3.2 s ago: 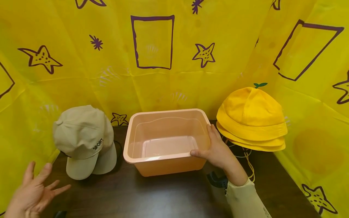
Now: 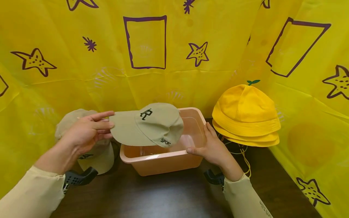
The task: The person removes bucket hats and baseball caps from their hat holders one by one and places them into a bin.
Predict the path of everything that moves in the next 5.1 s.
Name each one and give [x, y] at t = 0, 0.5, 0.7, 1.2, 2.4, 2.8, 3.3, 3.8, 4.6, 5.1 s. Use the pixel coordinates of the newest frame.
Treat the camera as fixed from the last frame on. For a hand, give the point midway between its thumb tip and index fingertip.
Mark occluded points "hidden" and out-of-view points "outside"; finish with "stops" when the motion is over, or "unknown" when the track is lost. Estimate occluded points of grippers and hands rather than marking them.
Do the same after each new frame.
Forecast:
khaki SPORT baseball cap: [150, 125] [173, 135] [172, 138] [175, 143] [183, 143] [183, 142] [168, 145] stops
left hand: [112, 117] [147, 126] [147, 132] [157, 143] [175, 158] [172, 158] [181, 147] [143, 124] [60, 159] [70, 166]

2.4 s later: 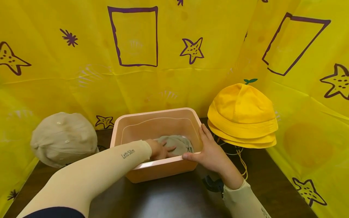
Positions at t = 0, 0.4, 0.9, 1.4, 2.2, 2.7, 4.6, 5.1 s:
khaki SPORT baseball cap: [177, 146] [177, 145] [162, 151] stops
left hand: [169, 162] [166, 163] [176, 152] [133, 129] [37, 171] [50, 177] unknown

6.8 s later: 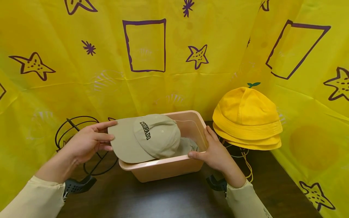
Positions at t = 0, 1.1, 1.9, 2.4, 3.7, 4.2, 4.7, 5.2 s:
beige COLORADO baseball cap: [148, 138] [165, 142] [176, 143] [177, 143] [180, 145] [167, 146] stops
left hand: [113, 129] [147, 147] [174, 154] [177, 154] [179, 157] [162, 130] [127, 149] [127, 151]

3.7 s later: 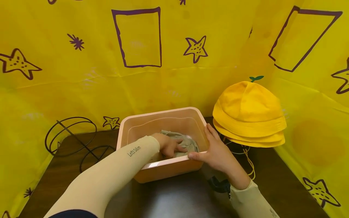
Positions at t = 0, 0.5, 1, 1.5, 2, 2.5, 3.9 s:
beige COLORADO baseball cap: [179, 144] [165, 148] stops
yellow bucket hat with sprout: [250, 109] [250, 109] [250, 109] [250, 109] [250, 109] [250, 109] [193, 83]
left hand: [178, 156] [159, 132] [122, 152] stops
right hand: [196, 140] [196, 140] [196, 140] [196, 140] [207, 133] [243, 94] [207, 56]

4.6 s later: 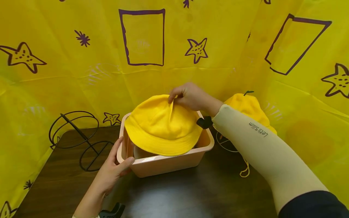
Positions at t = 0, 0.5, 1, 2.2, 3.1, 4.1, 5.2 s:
yellow bucket hat with sprout: [164, 125] [167, 123] [164, 140] [152, 145] [155, 143] [165, 143] [165, 143]
yellow bucket hat with sprout: [248, 109] [248, 109] [248, 109] [248, 109] [248, 109] [248, 109] [242, 119]
right hand: [168, 102] [173, 100] [165, 133] [156, 158] [157, 155] [194, 80] [233, 104]

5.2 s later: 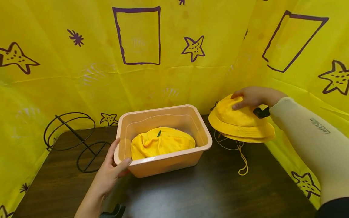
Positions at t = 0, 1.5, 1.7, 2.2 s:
yellow bucket hat with sprout: [241, 117] [245, 89] [235, 87] [222, 77]
right hand: [231, 103] [253, 70] [240, 69] [225, 59]

